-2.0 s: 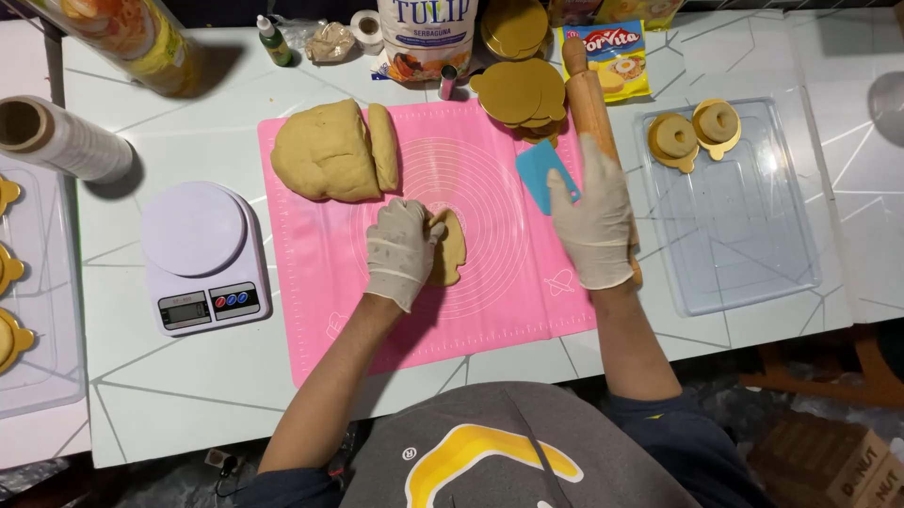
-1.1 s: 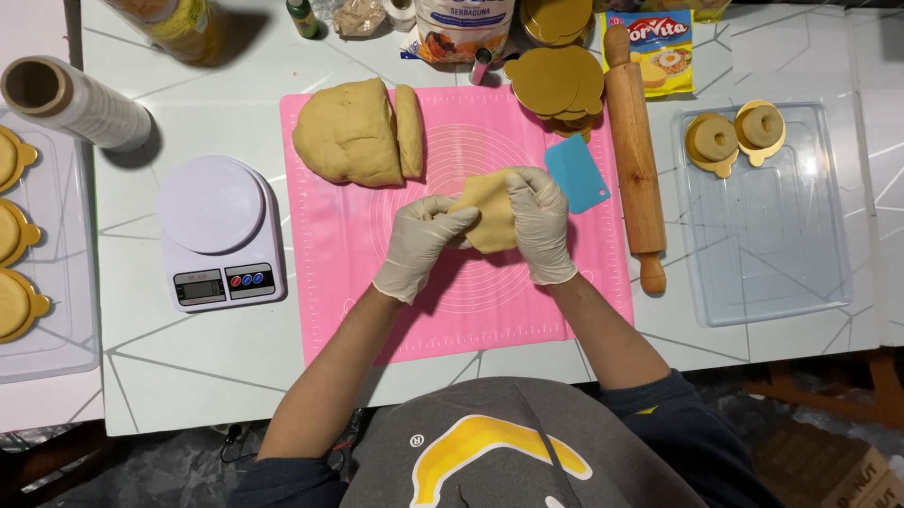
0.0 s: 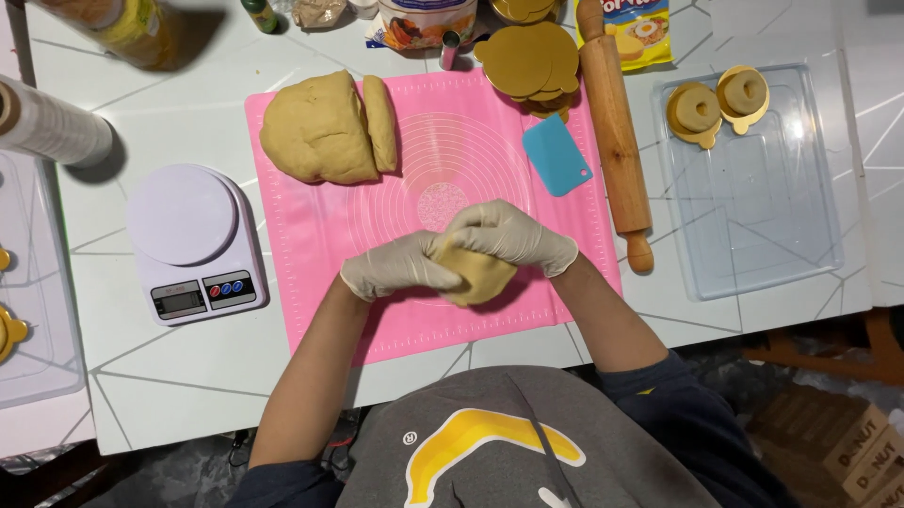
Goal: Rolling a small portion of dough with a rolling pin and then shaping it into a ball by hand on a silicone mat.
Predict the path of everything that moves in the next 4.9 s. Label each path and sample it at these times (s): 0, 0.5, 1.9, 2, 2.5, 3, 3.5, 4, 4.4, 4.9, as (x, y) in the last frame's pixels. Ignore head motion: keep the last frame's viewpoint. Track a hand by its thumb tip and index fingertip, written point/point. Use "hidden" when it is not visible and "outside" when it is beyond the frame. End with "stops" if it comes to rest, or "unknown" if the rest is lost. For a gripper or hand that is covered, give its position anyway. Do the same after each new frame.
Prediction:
small dough portion: (475, 270) (466, 239) (447, 221) (446, 218) (435, 217) (454, 204) (436, 222) (405, 208) (437, 204) (441, 214)
left hand: (462, 283)/(470, 264) (485, 270)/(495, 247) (454, 217)/(452, 186) (440, 230)/(434, 189) (458, 238)/(430, 183) (440, 249)/(429, 154) (481, 232)/(455, 196) (420, 198)/(409, 189) (443, 212)/(416, 147) (437, 214)/(429, 204)
right hand: (443, 241)/(441, 239) (468, 191)/(453, 179) (450, 211)/(440, 195) (450, 203)/(440, 179) (430, 246)/(435, 189) (449, 219)/(451, 194) (440, 236)/(435, 231) (443, 225)/(443, 190) (449, 214)/(446, 181) (430, 235)/(436, 189)

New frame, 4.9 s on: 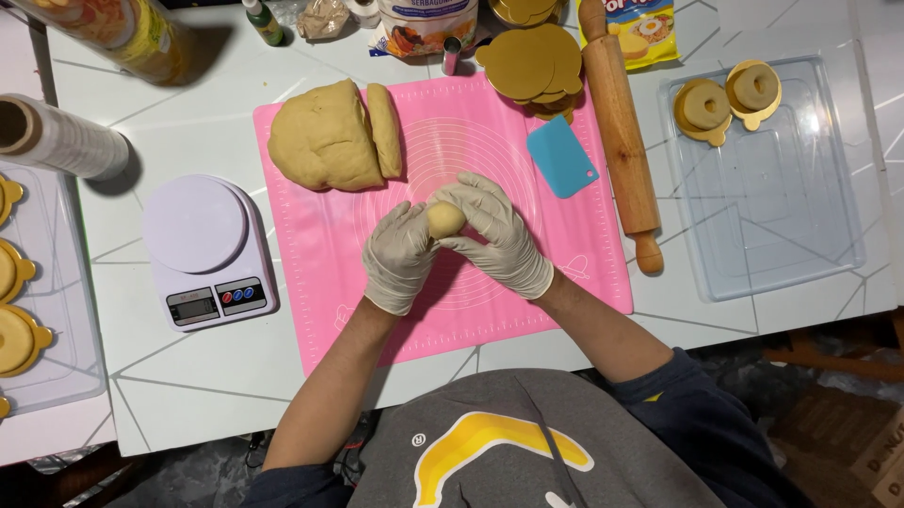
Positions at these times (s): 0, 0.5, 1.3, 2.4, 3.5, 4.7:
small dough portion: (445, 220) (460, 203) (477, 196) (448, 231) (452, 210) (472, 255)
left hand: (441, 220)/(433, 211) (459, 227)/(438, 175) (456, 228)/(445, 176) (478, 237)/(462, 200) (465, 219)/(442, 195) (451, 221)/(427, 168)
right hand: (434, 241)/(439, 196) (461, 209)/(458, 208) (450, 208)/(452, 181) (457, 215)/(449, 207) (459, 213)/(455, 188) (480, 222)/(460, 147)

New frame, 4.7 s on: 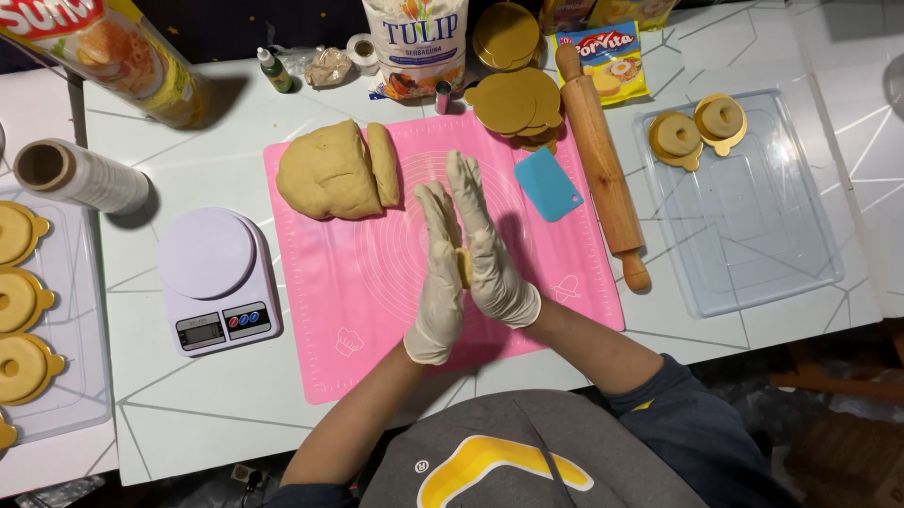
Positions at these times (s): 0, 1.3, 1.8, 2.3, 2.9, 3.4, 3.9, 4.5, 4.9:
small dough portion: (463, 267) (447, 251) (438, 261) (433, 263) (458, 247) (448, 253) (430, 253) (462, 249) (459, 249)
left hand: (444, 237)/(422, 191) (432, 236)/(404, 177) (425, 215)/(392, 155) (416, 197)/(394, 147) (446, 233)/(428, 175) (433, 217)/(414, 156) (416, 195)/(394, 145) (459, 235)/(437, 179) (413, 212)/(398, 147)
right hand: (469, 234)/(450, 169) (450, 244)/(429, 177) (453, 218)/(448, 155) (444, 279)/(418, 211) (453, 208)/(461, 148) (455, 231)/(448, 177) (444, 284)/(423, 207) (451, 250)/(434, 183) (460, 208)/(442, 166)

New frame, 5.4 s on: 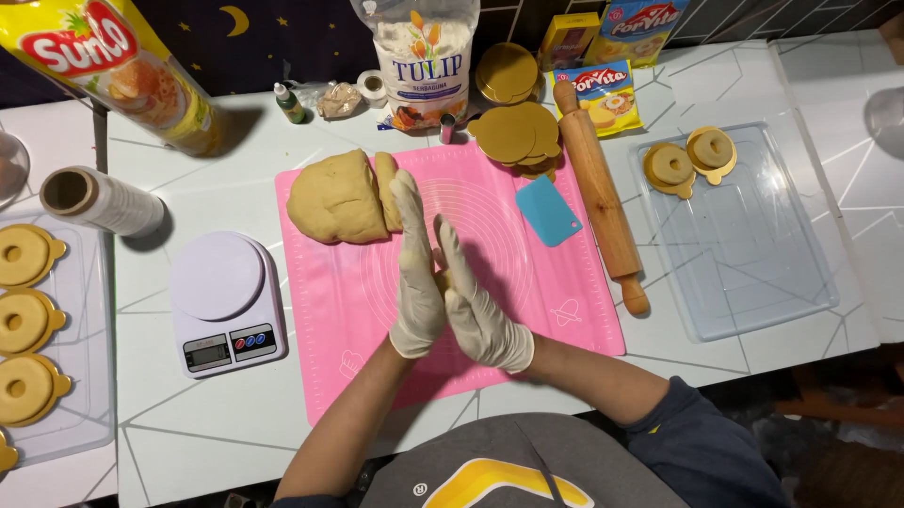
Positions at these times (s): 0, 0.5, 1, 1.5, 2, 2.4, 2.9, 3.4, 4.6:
small dough portion: (442, 281) (437, 289) (446, 279) (459, 282) (462, 283) (470, 285) (446, 280) (444, 280) (450, 282)
left hand: (421, 234)/(400, 179) (417, 238)/(402, 187) (423, 257)/(417, 201) (458, 261)/(439, 214) (448, 287)/(439, 213) (462, 300)/(456, 220) (424, 261)/(415, 195) (416, 238)/(410, 181) (439, 245)/(413, 186)
right hand: (444, 292)/(442, 228) (440, 305)/(428, 243) (449, 288)/(435, 225) (443, 269)/(438, 219) (450, 265)/(445, 215) (454, 262)/(452, 205) (450, 276)/(443, 224) (448, 285)/(438, 232) (454, 283)/(444, 225)

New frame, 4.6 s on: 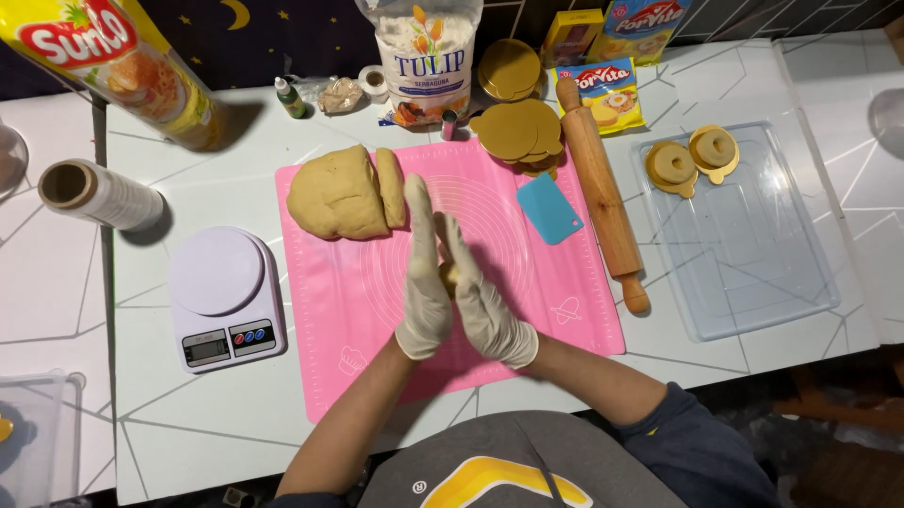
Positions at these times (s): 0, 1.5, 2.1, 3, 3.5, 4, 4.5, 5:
small dough portion: (449, 278) (446, 273) (461, 282) (448, 250) (452, 254) (454, 256) (440, 242) (436, 268)
left hand: (438, 241)/(412, 181) (438, 250)/(417, 196) (442, 299)/(437, 209) (435, 242)/(435, 218) (407, 235)/(411, 211) (447, 271)/(439, 242) (436, 232)/(438, 208) (401, 224)/(417, 190)
right hand: (453, 279)/(443, 221) (450, 278)/(434, 217) (459, 259)/(446, 221) (481, 224)/(452, 198) (448, 276)/(452, 233) (453, 269)/(455, 235) (446, 261)/(445, 223) (450, 286)/(429, 230)

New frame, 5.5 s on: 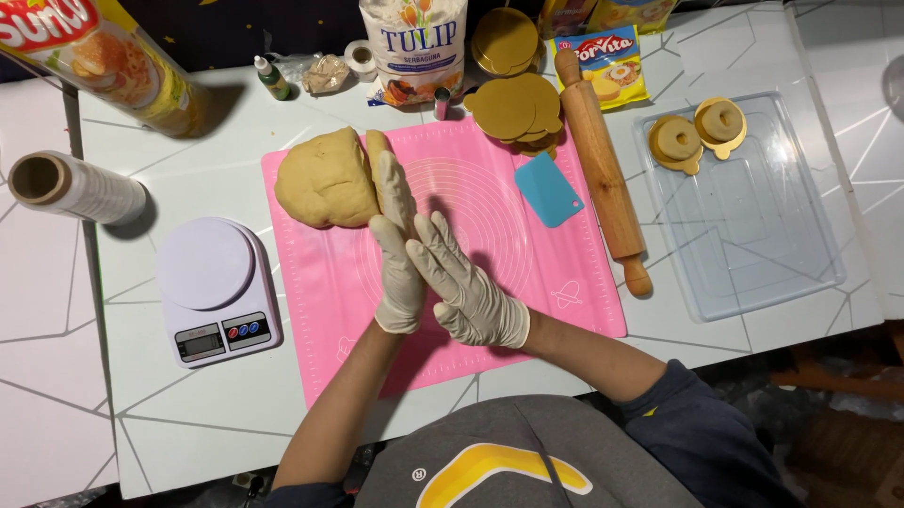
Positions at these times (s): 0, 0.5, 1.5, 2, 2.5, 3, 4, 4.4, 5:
small dough portion: hidden hidden (456, 254) (440, 257) (457, 249) (449, 245) (443, 243) stops
left hand: (385, 211)/(390, 162) (393, 228)/(400, 172) (439, 246)/(441, 186) (413, 233)/(401, 171) (445, 234)/(467, 223) (426, 226)/(435, 218) (431, 246)/(432, 231) (438, 245)/(437, 230) (418, 243)/(428, 229)
right hand: (434, 314)/(405, 245) (432, 288)/(418, 212) (460, 229)/(449, 183) (444, 255)/(428, 197) (450, 239)/(439, 185) (438, 271)/(441, 226) (442, 265)/(445, 226) (446, 265)/(447, 226) (456, 267)/(443, 236)

